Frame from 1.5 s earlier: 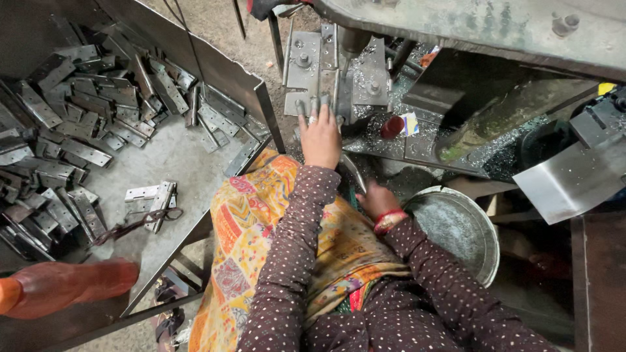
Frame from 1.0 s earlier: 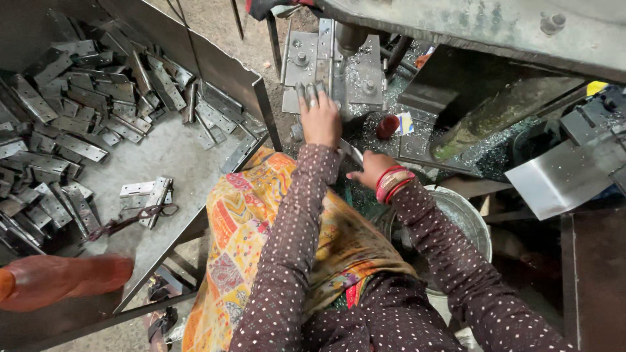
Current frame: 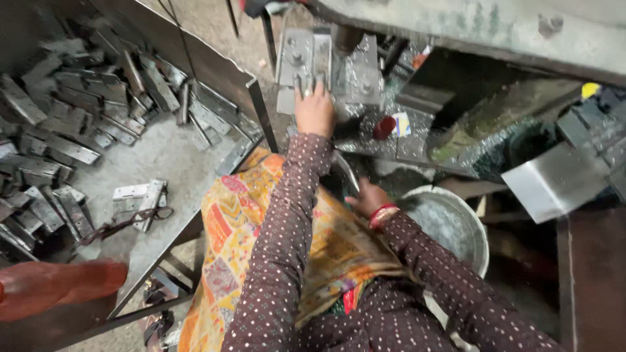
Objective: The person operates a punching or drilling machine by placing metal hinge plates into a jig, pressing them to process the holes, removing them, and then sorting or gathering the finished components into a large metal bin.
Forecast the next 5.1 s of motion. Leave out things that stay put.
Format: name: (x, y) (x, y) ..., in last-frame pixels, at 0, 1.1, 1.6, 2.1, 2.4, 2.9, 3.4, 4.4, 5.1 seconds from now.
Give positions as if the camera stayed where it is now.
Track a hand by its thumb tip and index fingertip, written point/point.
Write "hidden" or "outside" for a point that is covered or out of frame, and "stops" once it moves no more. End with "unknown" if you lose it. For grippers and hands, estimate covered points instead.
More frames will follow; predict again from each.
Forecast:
steel hinge: (327, 59) (325, 54) (337, 99) (335, 90) (310, 99) (328, 95) (329, 92) (329, 57) (333, 50)
metal lever handle: (347, 174) (345, 180) (351, 155) (355, 165) (353, 161) (345, 160) (348, 172) (349, 179) (350, 181)
left hand: (325, 104)/(325, 101) (321, 88)/(320, 84) (328, 130)/(326, 116) (342, 106)/(342, 95) (328, 106)/(327, 90) (327, 121)/(321, 104) (324, 122)/(322, 107) (330, 97)/(328, 89) (330, 89)/(328, 87)
right hand: (347, 199)/(362, 188) (344, 199)/(358, 194) (357, 156)/(382, 134) (360, 157)/(387, 138) (360, 158)/(384, 139) (353, 168)/(374, 151) (348, 202)/(365, 182) (348, 197)/(363, 189) (350, 200)/(364, 190)

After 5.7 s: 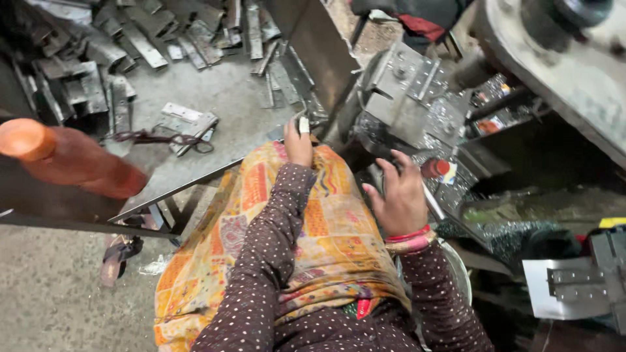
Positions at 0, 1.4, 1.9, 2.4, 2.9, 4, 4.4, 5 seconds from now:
long bent wire hook: (298, 78) (269, 85) (252, 105) (253, 94) (232, 108) (102, 79) hidden hidden
left hand: (303, 121)/(300, 116) (287, 114)/(292, 110) (280, 116)/(287, 107) (278, 118)/(285, 124) (263, 127)/(274, 133) (178, 136)/(143, 120) (77, 64)/(63, 57) (79, 80)/(77, 83)
right hand: (366, 186)/(381, 159) outside (291, 110)/(295, 108) (295, 108)/(299, 101) (338, 47)/(349, 18) (337, 36)/(347, 20) (335, 35)/(348, 22) (332, 38)/(344, 25)

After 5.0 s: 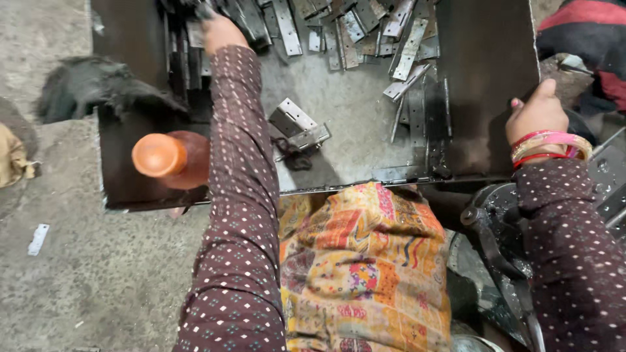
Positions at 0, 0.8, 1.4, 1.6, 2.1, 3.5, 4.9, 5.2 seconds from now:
long bent wire hook: hidden (333, 118) outside outside (289, 85) (265, 70) (566, 85) (555, 93)
left hand: (211, 16)/(207, 16) (325, 196)/(322, 163) outside (234, 19)/(222, 7) (301, 155)/(290, 124) (284, 142)/(267, 102) (534, 145)/(538, 100) (528, 135)/(532, 96)
right hand: (516, 102)/(545, 96) (522, 100)/(551, 91) (523, 106)/(550, 98) (520, 107)/(548, 97) (522, 109)/(550, 101) (518, 110)/(543, 102) (531, 117)/(554, 110) (519, 121)/(543, 113)

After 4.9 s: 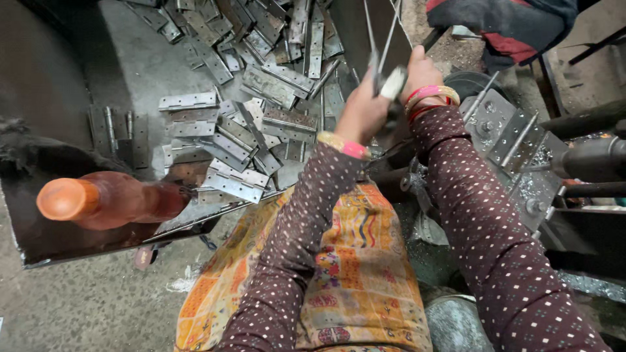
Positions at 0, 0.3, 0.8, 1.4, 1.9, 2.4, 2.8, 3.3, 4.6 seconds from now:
steel hinge: (233, 145) (233, 145) (214, 153) (239, 123) (288, 108) (494, 249) (491, 220) (504, 204) (513, 159)
metal lever handle: hidden hidden hidden hidden hidden (441, 241) (441, 240) (409, 243) (408, 238)
long bent wire hook: (379, 34) (369, 42) (406, 39) stops
left hand: (386, 88)/(375, 53) (369, 81)/(361, 50) (252, 141)/(237, 138) (222, 127)/(212, 129) (257, 129)/(245, 114) (446, 241)/(468, 231) (441, 221)/(452, 202) (449, 209)/(457, 192) (460, 174)/(463, 163)
right hand: (404, 71)/(419, 60) (401, 78)/(415, 65) (397, 72)/(413, 54) (388, 69)/(402, 50) (444, 221)/(475, 203) (434, 260)/(446, 256) (430, 261)/(449, 257) (399, 262)/(411, 267) (398, 258)/(413, 259)

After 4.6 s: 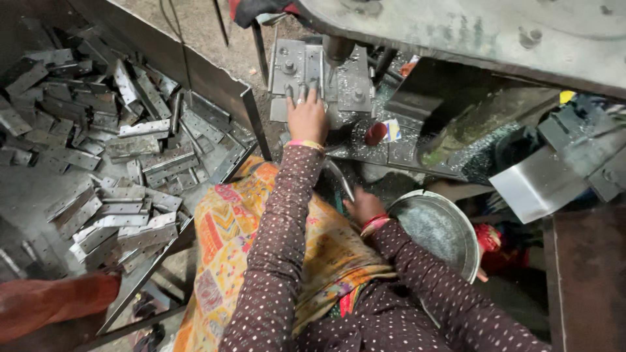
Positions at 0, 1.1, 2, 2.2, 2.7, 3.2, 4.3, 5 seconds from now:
steel hinge: (320, 70) (327, 115) (314, 110) (322, 108) (320, 95) (319, 95) (319, 82) (320, 70)
metal lever handle: (341, 181) (345, 158) (338, 160) (341, 161) (342, 175) (343, 165) (342, 177) (344, 170)
left hand: (319, 107)/(318, 98) (325, 141)/(321, 127) (320, 131)/(298, 113) (325, 130)/(313, 114) (319, 116)/(313, 102) (318, 115)/(313, 103) (319, 117)/(317, 110) (320, 107)/(319, 101)
right hand: (345, 201)/(357, 194) (350, 164)/(370, 146) (348, 165)/(370, 148) (348, 166)/(367, 150) (340, 192)/(358, 170) (343, 192)/(358, 176) (343, 200)/(358, 187) (345, 196)/(362, 182)

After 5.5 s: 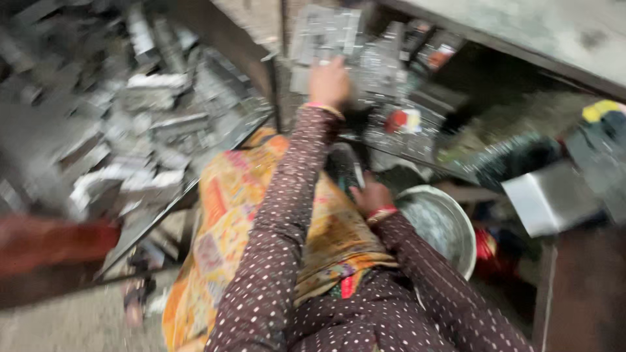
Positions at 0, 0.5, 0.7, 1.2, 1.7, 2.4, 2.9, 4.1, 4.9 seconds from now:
steel hinge: (344, 35) (358, 37) (358, 37) (358, 37) (358, 37) (358, 37) (358, 37) hidden hidden
steel hinge: hidden (122, 176) (121, 173) (165, 156) (180, 104) (365, 87) (358, 71) (358, 62) (358, 53)
metal lever handle: (356, 173) (368, 165) (371, 165) (374, 166) (369, 155) (367, 150) (357, 164) (355, 168) (359, 162)
left hand: (345, 76)/(344, 76) (193, 151)/(168, 146) (160, 155)/(141, 149) (146, 153)/(131, 149) (169, 114)/(151, 94) (352, 116)/(349, 97) (347, 110)/(344, 95) (347, 93)/(343, 83) (348, 88)/(346, 81)
right hand: (353, 190)/(367, 184) (361, 179)/(383, 174) (362, 182)/(382, 175) (365, 182)/(386, 174) (363, 176)/(385, 167) (359, 177)/(381, 164) (357, 189)/(372, 181) (355, 186)/(368, 180) (354, 187)/(373, 174)

